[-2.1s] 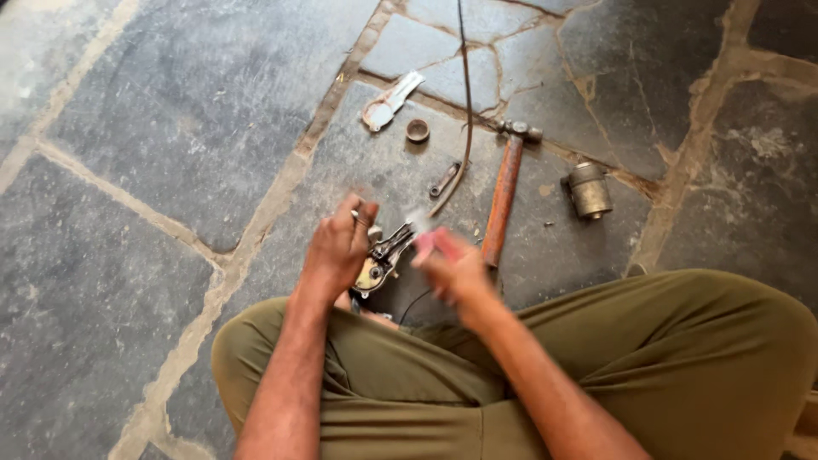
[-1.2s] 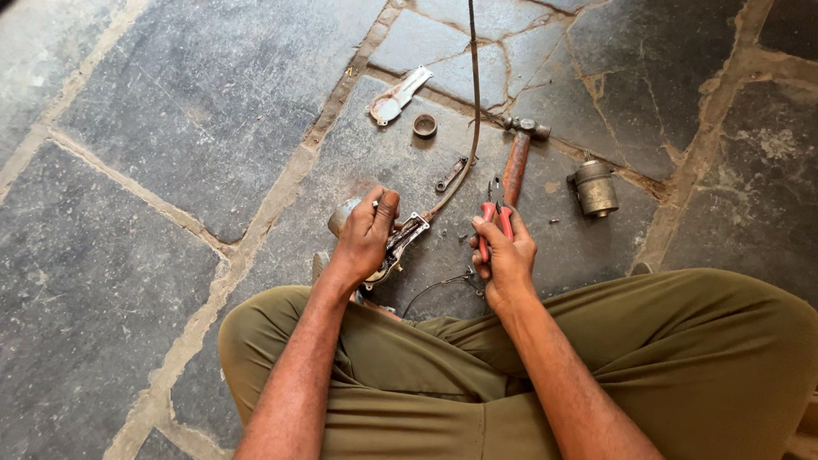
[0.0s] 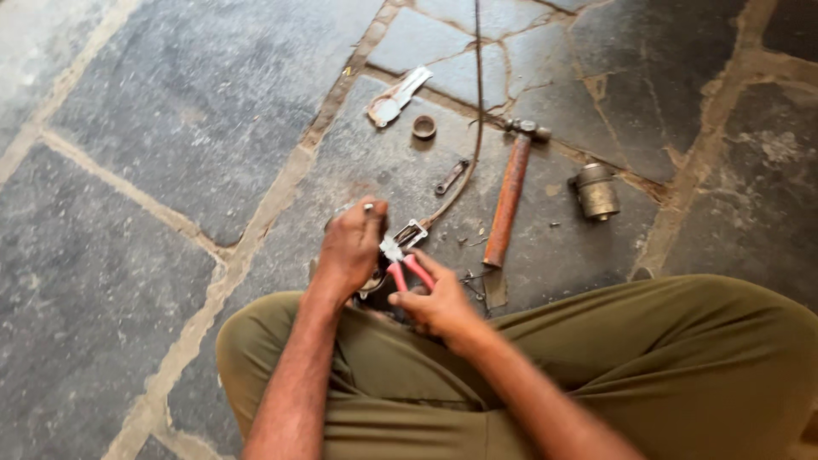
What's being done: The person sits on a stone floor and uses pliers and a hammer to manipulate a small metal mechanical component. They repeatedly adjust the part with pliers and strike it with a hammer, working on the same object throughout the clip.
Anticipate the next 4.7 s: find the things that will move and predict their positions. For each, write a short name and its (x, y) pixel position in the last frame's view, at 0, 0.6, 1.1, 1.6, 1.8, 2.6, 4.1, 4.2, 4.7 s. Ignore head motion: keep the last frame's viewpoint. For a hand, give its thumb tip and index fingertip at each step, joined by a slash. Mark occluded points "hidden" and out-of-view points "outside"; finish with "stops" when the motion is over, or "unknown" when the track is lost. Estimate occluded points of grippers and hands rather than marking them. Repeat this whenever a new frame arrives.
red-handled pliers: (404, 266) (419, 252) (420, 246) (433, 234) (501, 216) (487, 222) (523, 203) (465, 228) (480, 234)
thin metal punch: (369, 211) (367, 214) (368, 214) (370, 213) (369, 205) (344, 211) (352, 209) (353, 207) (366, 201)
left hand: (381, 199)/(379, 224) (382, 202)/(377, 236) (383, 202)/(378, 234) (382, 196)/(383, 222) (385, 189)/(383, 221) (365, 184)/(359, 225) (371, 191)/(361, 231) (372, 191)/(370, 226) (382, 188)/(375, 222)
right hand: (386, 294)/(401, 247) (398, 277)/(400, 250) (404, 272)/(414, 236) (411, 259)/(435, 220) (461, 211)/(484, 190) (418, 233)/(434, 199) (457, 213)/(475, 186) (417, 244)/(427, 217) (462, 221)/(488, 199)

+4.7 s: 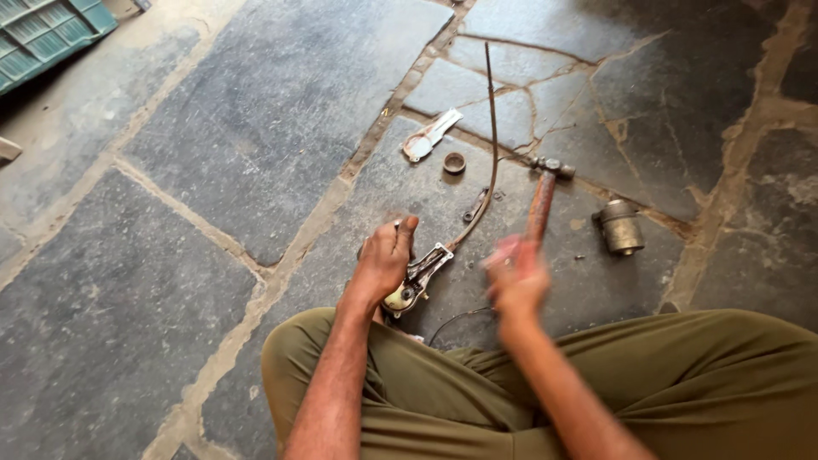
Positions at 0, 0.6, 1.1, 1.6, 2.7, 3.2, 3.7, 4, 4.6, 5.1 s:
red-handled pliers: (514, 253) (430, 283) (439, 279) (572, 238) (571, 261) stops
wooden-handled ball-peen hammer: (539, 215) (539, 215) (539, 215) (539, 215) (539, 226) (530, 248) (483, 307) (504, 282) (471, 316) (532, 276)
thin metal punch: (397, 229) (388, 231) (385, 235) (370, 234) (404, 248) (398, 246) (397, 250) (400, 251) (395, 240) (401, 247)
left hand: (413, 217)/(404, 248) (406, 216)/(403, 250) (404, 214)/(395, 250) (395, 224)/(384, 221) (408, 240)/(411, 247) (401, 227)/(404, 231) (399, 231)/(403, 234) (404, 233)/(406, 236) (403, 228)/(408, 236) (414, 222)/(418, 239)
right hand: (488, 251)/(514, 231) (423, 310)/(423, 269) (429, 306)/(439, 260) (550, 255)/(581, 228) (524, 261)/(561, 231) (509, 247)/(515, 262) (474, 301)/(480, 275) (503, 266)/(490, 269) (474, 294)/(466, 291) (526, 261)/(522, 253)

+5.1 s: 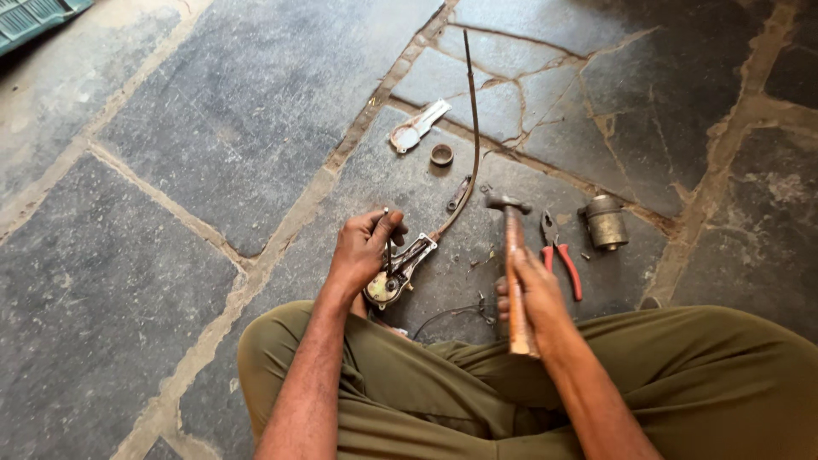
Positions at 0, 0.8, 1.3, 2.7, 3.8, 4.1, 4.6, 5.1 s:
wooden-handled ball-peen hammer: (516, 271) (469, 294) (468, 297) (509, 274) (507, 275) (508, 276) (471, 236) (443, 253)
thin metal punch: (387, 240) (374, 223) (373, 225) (381, 224) (374, 245) (380, 251) (387, 236) (397, 244)
left hand: (400, 214)/(404, 232) (389, 209)/(386, 240) (386, 212)/(385, 236) (398, 203)/(398, 233) (341, 197)/(358, 224) (356, 202)/(371, 232) (397, 243)/(402, 241) (404, 246)/(400, 254)
right hand: (512, 256)/(509, 247) (463, 274)/(464, 263) (456, 279)/(457, 263) (500, 256)/(498, 244) (505, 259)/(500, 247) (507, 259)/(502, 247) (472, 279)/(483, 212) (467, 296)/(460, 225)

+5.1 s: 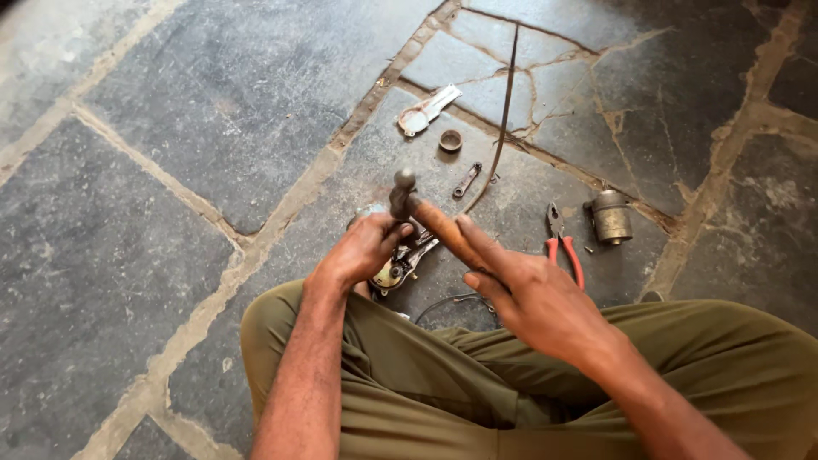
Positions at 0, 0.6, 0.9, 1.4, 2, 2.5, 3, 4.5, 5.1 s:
wooden-handled ball-peen hammer: (454, 238) (462, 231) (470, 227) (486, 305) (467, 315) (461, 314) (482, 304) (503, 274) (454, 311)
thin metal punch: (399, 230) (400, 234) (402, 227) (406, 214) (399, 210) (395, 213) (385, 211) (378, 212) (373, 212)
left hand: (407, 232)/(401, 240) (408, 232)/(406, 236) (412, 229)/(410, 230) (416, 204)/(410, 228) (409, 195)/(404, 222) (409, 212)/(401, 228) (397, 204)/(392, 219) (404, 208)/(386, 195) (397, 204)/(377, 192)
right hand: (474, 283)/(470, 212) (473, 264)/(465, 195) (487, 261)/(493, 199) (487, 285)/(482, 274) (471, 289)/(458, 291) (461, 294)/(454, 282) (481, 281)/(469, 278) (496, 259)/(493, 246) (454, 282)/(449, 275)

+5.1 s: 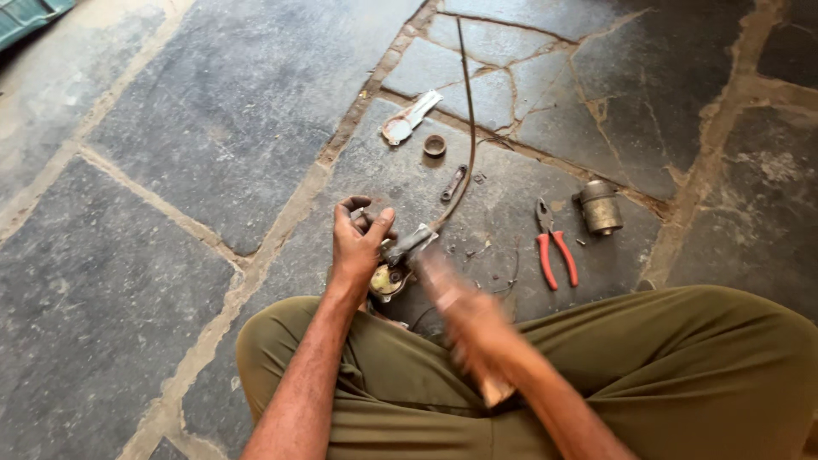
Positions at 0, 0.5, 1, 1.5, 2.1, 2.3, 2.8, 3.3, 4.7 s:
wooden-handled ball-peen hammer: (454, 313) (471, 303) (498, 290) (499, 289) (518, 272) (548, 237) (509, 282) (448, 299) (506, 259)
thin metal punch: (366, 222) (369, 221) (359, 228) (400, 229) (380, 221) (388, 203) (401, 197) (393, 202) (376, 219)
motor gearbox assembly with long cable: (396, 266) (396, 266) (396, 266) (397, 261) (399, 258) (406, 244) (413, 229) (408, 228) (403, 237)
left hand: (388, 212)/(368, 202) (389, 212)/(370, 200) (388, 211)/(374, 205) (398, 242)/(393, 236) (392, 240)/(389, 239) (400, 216)/(398, 216) (408, 207)/(406, 210) (399, 212)/(404, 212) (394, 227)/(389, 223)
right hand: (451, 285)/(448, 277) (459, 284)/(462, 265) (497, 273)/(492, 260) (499, 272)/(492, 261) (514, 256)/(509, 250) (539, 225)/(544, 211) (499, 264)/(499, 253) (446, 284)/(449, 261) (513, 244)/(506, 237)

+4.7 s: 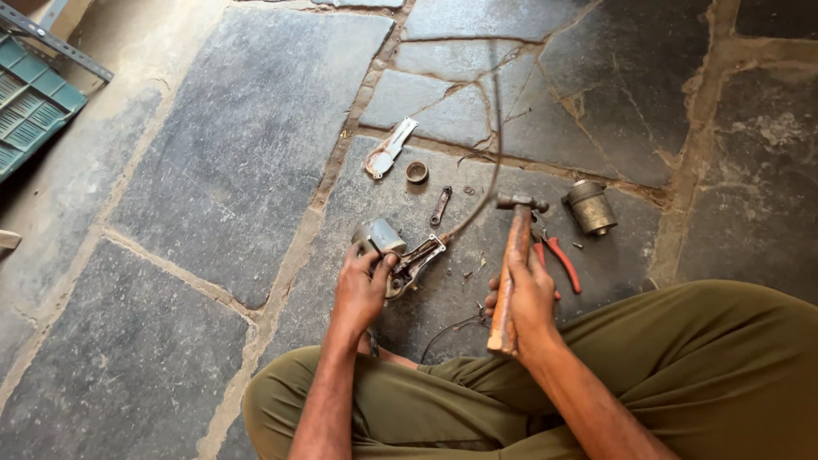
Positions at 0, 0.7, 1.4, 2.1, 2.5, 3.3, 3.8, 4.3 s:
wooden-handled ball-peen hammer: (511, 270) (479, 291) (475, 300) (493, 308) (512, 280) (480, 315) (527, 278) (512, 279)
thin metal punch: (376, 250) (358, 257) (385, 250) (375, 252) (368, 251) stops
motor gearbox assembly with long cable: (403, 264) (397, 280) stops
left hand: (393, 256)/(390, 252) (378, 265)/(372, 264) (387, 255)/(392, 248) (380, 252)/(382, 250) (377, 252)/(380, 254) (378, 246)/(379, 254) (385, 249)/(384, 257) (380, 249)/(377, 249)
right hand: (514, 254)/(508, 246) (472, 278)/(475, 260) (467, 288)/(469, 268) (481, 282)/(485, 265) (509, 259)/(501, 255) (465, 295)/(473, 271) (524, 258)/(520, 257) (505, 267)/(502, 259)

